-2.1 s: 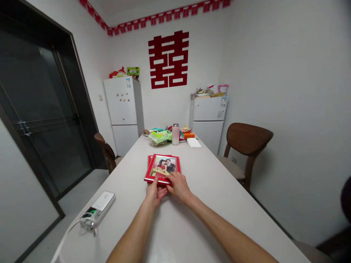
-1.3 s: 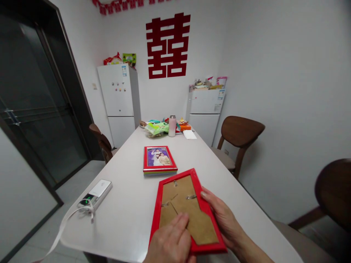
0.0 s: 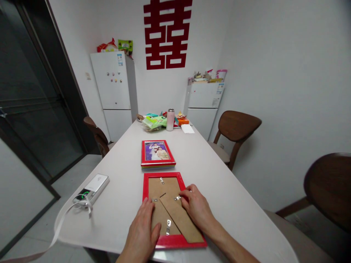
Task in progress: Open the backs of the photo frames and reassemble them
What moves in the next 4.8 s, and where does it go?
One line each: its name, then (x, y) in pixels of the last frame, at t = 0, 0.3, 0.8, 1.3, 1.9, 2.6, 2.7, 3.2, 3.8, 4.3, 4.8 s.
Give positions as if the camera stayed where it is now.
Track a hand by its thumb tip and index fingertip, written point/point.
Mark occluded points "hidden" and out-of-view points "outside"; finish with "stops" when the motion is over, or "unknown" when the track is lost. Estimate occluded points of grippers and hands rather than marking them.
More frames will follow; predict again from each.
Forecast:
red photo frame: (168, 205) (169, 206) (167, 206) (166, 206) (168, 206) (178, 200) (181, 201) (182, 201) (182, 200) (184, 199) (181, 200)
brown backing board with stand: (168, 205) (168, 207) (166, 206) (165, 207) (168, 206) (178, 201) (180, 201) (149, 200) (137, 203) (133, 204) (133, 204)
photo of couple in red dress and dark suit: hidden hidden hidden hidden hidden hidden hidden (180, 200) (181, 200) (183, 196) (157, 194)
left hand: (155, 224)/(154, 205) (152, 222)/(152, 202) (151, 223)/(150, 200) (150, 223)/(148, 200) (152, 223)/(149, 200) (164, 215)/(159, 193) (166, 213)/(160, 192) (135, 197)/(136, 202) (123, 202)/(120, 195) (190, 231)/(181, 199) (154, 205)/(151, 187)
right hand: (183, 198)/(179, 197) (179, 203)/(174, 198) (165, 225)/(162, 227) (151, 200)/(152, 203) (164, 182)/(163, 182) (183, 206)/(178, 194) (186, 203)/(181, 192) (179, 195)/(176, 187) (198, 192)/(196, 181) (198, 188)/(201, 172) (195, 187)/(194, 173)

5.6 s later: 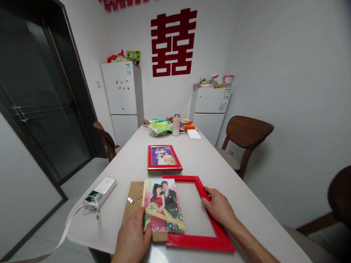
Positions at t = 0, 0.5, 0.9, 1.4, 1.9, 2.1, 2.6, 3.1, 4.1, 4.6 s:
red photo frame: (189, 209) (189, 209) (189, 209) (189, 209) (189, 209) (189, 209) (189, 209) (187, 209) (181, 208) (179, 209)
photo of couple in red dress and dark suit: (162, 205) (163, 204) (168, 190) (189, 200) (191, 203) (190, 203) (192, 204) (188, 205) (181, 206) (179, 207)
left hand: (146, 223)/(146, 210) (165, 237)/(167, 212) (160, 216)/(168, 195) (171, 206)/(166, 192) (178, 230)/(176, 207) (179, 234)/(176, 209) (181, 238)/(177, 210) (192, 241)/(184, 216) (193, 260)/(199, 241) (182, 259)/(187, 230)
right hand: (206, 197)/(203, 186) (172, 200)/(167, 195) (177, 185)/(169, 186) (198, 187)/(194, 182) (198, 189)/(194, 186) (197, 189)/(194, 185) (196, 190)/(192, 185) (194, 194)/(197, 186) (195, 194)/(192, 192) (192, 197)/(189, 189)

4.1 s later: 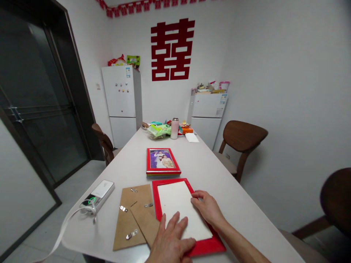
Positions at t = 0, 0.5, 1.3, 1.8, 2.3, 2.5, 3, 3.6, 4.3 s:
brown backing board with stand: (136, 214) (136, 214) (132, 202) (179, 215) (176, 208) (176, 207) (178, 206) (179, 206) (175, 207)
left hand: outside/(198, 246) outside/(186, 234) (133, 230)/(134, 205) (185, 250)/(179, 218) (187, 255)/(177, 222) (184, 256)/(176, 232) (181, 252)/(175, 237) (176, 249)/(173, 234) (174, 249)/(172, 237)
right hand: (194, 198)/(191, 196) (191, 201)/(188, 192) (156, 227)/(147, 205) (205, 233)/(189, 216) (194, 227)/(185, 212) (191, 220)/(185, 208) (193, 203)/(187, 201) (183, 239)/(174, 228) (172, 207)/(166, 203)

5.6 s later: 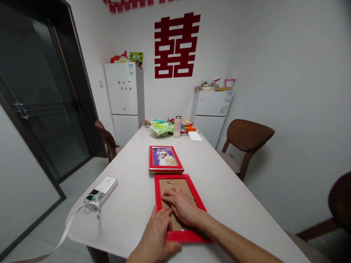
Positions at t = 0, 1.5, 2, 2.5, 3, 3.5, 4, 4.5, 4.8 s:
red photo frame: (178, 205) (208, 197) (222, 188) (223, 192) stops
brown backing board with stand: (178, 204) (207, 195) hidden hidden hidden hidden hidden hidden hidden
red photo frame: (165, 158) (165, 158) (165, 158) (165, 158) (165, 158) (167, 175) (179, 215) (172, 213) (171, 213)
brown backing board with stand: hidden hidden hidden hidden hidden hidden (179, 215) (172, 213) (171, 213)
purple wedding photo with cream back: (165, 157) (165, 157) (165, 157) (165, 157) (165, 157) (168, 174) hidden hidden hidden
left hand: (176, 247)/(175, 233) (217, 241)/(206, 232) (219, 207)/(201, 184) (213, 217)/(206, 195) (168, 175)/(164, 175) (158, 179)/(156, 173) (196, 254)/(203, 235) (200, 262)/(200, 235) (193, 259)/(194, 235)
right hand: (170, 205)/(161, 202) (202, 203)/(187, 204) (237, 185)/(232, 177) (240, 189)/(234, 185) (173, 173)/(170, 163) (172, 186)/(172, 174) (199, 198)/(191, 187) (192, 210)/(186, 196) (191, 210)/(187, 200)

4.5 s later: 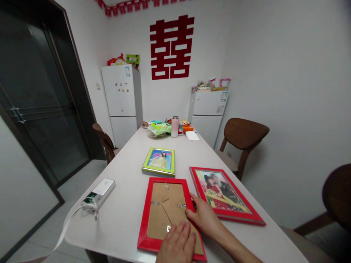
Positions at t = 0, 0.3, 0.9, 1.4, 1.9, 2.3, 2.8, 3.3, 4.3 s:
brown backing board with stand: (169, 213) (168, 212) (169, 213) (169, 212) (168, 212) (167, 213) (169, 214) (169, 211) (153, 213)
left hand: (197, 260)/(197, 234) (190, 257)/(191, 234) (152, 226)/(151, 206) (153, 227)/(152, 206) (153, 227)/(153, 206) (153, 227)/(152, 206) (154, 228)/(153, 207) (159, 214)/(156, 206) (142, 209)/(147, 208)
right hand: (189, 209)/(183, 196) (188, 210)/(184, 200) (183, 201)/(180, 197) (156, 202)/(156, 205) (164, 192)/(162, 188) (175, 220)/(164, 216) (174, 226)/(169, 213) (179, 216)/(172, 203) (167, 205)/(163, 195)

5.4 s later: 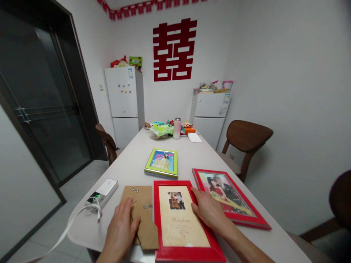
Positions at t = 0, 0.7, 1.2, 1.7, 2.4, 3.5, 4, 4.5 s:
brown backing board with stand: (137, 213) (126, 211) stops
purple wedding photo with cream back: (180, 214) (181, 212) (158, 197) (147, 211) (149, 211) (182, 211) (179, 211) (177, 213)
left hand: (135, 216)/(132, 200) (210, 255)/(193, 207) (156, 219)/(148, 196) (130, 227)/(126, 213) (145, 243)/(150, 217) (162, 237)/(160, 210) (164, 245)/(165, 217) (120, 233)/(117, 214)
right hand: (195, 203)/(192, 190) (191, 191)/(192, 176) (188, 192)/(191, 179) (192, 200)/(188, 190) (163, 206)/(160, 196) (189, 194)/(181, 187) (186, 195)/(186, 193) (137, 235)/(140, 213)

